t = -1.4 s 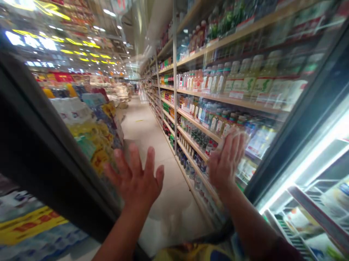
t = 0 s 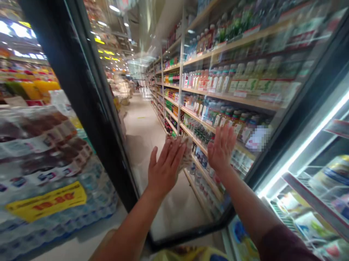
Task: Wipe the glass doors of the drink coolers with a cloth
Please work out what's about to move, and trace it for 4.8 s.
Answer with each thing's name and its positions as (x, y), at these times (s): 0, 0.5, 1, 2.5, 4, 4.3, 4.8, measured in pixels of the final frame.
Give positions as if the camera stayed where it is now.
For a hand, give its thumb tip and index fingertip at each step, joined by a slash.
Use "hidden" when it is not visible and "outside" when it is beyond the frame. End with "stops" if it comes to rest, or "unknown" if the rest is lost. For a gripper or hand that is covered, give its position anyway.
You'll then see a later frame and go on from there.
pale cleaning cloth: (177, 151) (181, 158) (151, 158) (162, 139) (160, 143) (165, 181) (174, 161)
black-framed glass cooler door: (184, 120) (196, 123) (204, 127) (209, 127) (205, 130) (205, 129) (202, 129)
left hand: (177, 157)/(184, 144) (193, 165)/(192, 151) (165, 164)/(157, 150) (176, 148)/(169, 131) (174, 153)/(174, 136) (175, 180)/(176, 168) (185, 167)/(187, 153)
right hand: (210, 143)/(220, 127) (207, 145)/(221, 129) (202, 145)/(219, 129) (204, 146)/(217, 130) (207, 148)/(220, 132) stops

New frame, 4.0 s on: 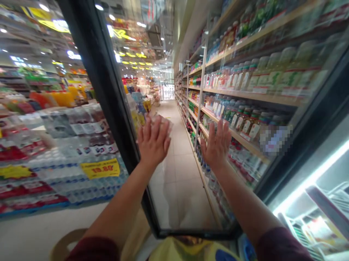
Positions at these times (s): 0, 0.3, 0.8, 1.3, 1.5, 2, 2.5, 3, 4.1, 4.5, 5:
pale cleaning cloth: (157, 128) (163, 162) (170, 146) (180, 150) (178, 154) (169, 132) (165, 109) (161, 99) (142, 129) (160, 151) (167, 155)
left hand: (170, 139)/(168, 123) (172, 164)/(173, 153) (180, 154)/(181, 141) (190, 160)/(190, 146) (187, 164)/(190, 152) (182, 144)/(180, 127) (182, 125)/(182, 104) (181, 118)/(178, 94) (159, 139)/(154, 123) (170, 160)/(170, 147) (177, 164)/(176, 150)

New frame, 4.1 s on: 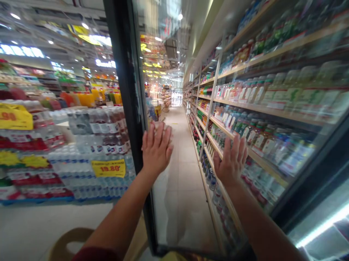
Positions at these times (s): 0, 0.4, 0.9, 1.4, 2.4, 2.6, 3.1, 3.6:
pale cleaning cloth: (159, 135) (172, 158) (179, 163) (185, 155) (210, 157) (205, 174) (199, 185) (187, 189)
left hand: (173, 146)/(171, 130) (181, 168)/(183, 155) (188, 173)/(189, 159) (195, 167)/(198, 153) (182, 156)/(179, 143) (183, 155)/(181, 141) (184, 155)/(181, 140) (182, 153)/(180, 140)
right hand: (215, 152)/(229, 139) (214, 152)/(227, 138) (215, 152)/(228, 139) (215, 153)/(229, 139) (204, 169)/(201, 155) (200, 179)/(199, 164) (195, 189)/(191, 178) (187, 194)/(178, 186)

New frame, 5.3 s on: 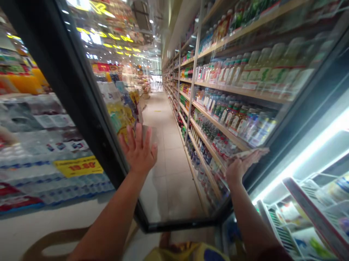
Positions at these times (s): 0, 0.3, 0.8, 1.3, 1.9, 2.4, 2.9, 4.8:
pale cleaning cloth: hidden (226, 155) (204, 142) (186, 141) (184, 129) (194, 137) (189, 120) (253, 134)
black-framed glass cooler door: (188, 115) (183, 115) (171, 108) (168, 104) (170, 105) (171, 102) (169, 99) (163, 98)
left hand: (156, 143)/(150, 129) (157, 144)/(151, 129) (156, 146)/(149, 132) (156, 148)/(149, 133) (156, 146)/(148, 132) (150, 135)/(141, 117) (153, 125)/(142, 104) (153, 127)/(142, 105)

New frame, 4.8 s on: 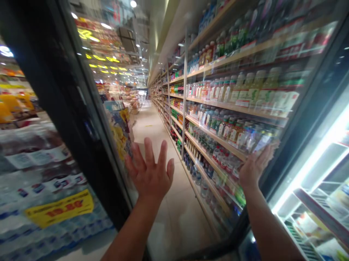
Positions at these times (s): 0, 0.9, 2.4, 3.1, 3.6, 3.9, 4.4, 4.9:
pale cleaning cloth: (264, 153) (226, 129) (228, 152) (203, 172) (206, 169) (235, 146) (232, 147) (226, 142)
right hand: (251, 158)/(267, 147) (206, 142)/(218, 123) (210, 160)/(223, 145) (195, 181)/(193, 168) (196, 177)/(198, 164) (220, 154)/(234, 139) (216, 156)/(229, 141) (208, 153)/(222, 137)

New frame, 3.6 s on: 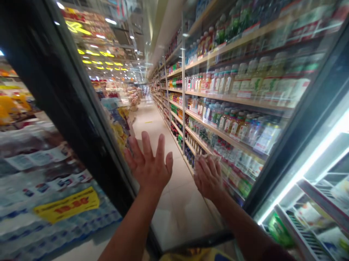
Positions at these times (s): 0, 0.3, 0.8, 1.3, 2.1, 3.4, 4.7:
pale cleaning cloth: (208, 165) (238, 140) (235, 141) (228, 136) (164, 191) (223, 162) (239, 142)
left hand: (170, 154)/(162, 136) (170, 153)/(162, 136) (170, 154)/(162, 136) (170, 154)/(162, 136) (155, 153)/(155, 135) (159, 157)/(153, 141) (160, 158)/(154, 141)
right hand: (198, 173)/(199, 160) (222, 149)/(237, 133) (217, 152)/(231, 135) (210, 148)/(224, 131) (163, 203)/(153, 196) (209, 165)/(219, 152) (224, 153)/(239, 137)

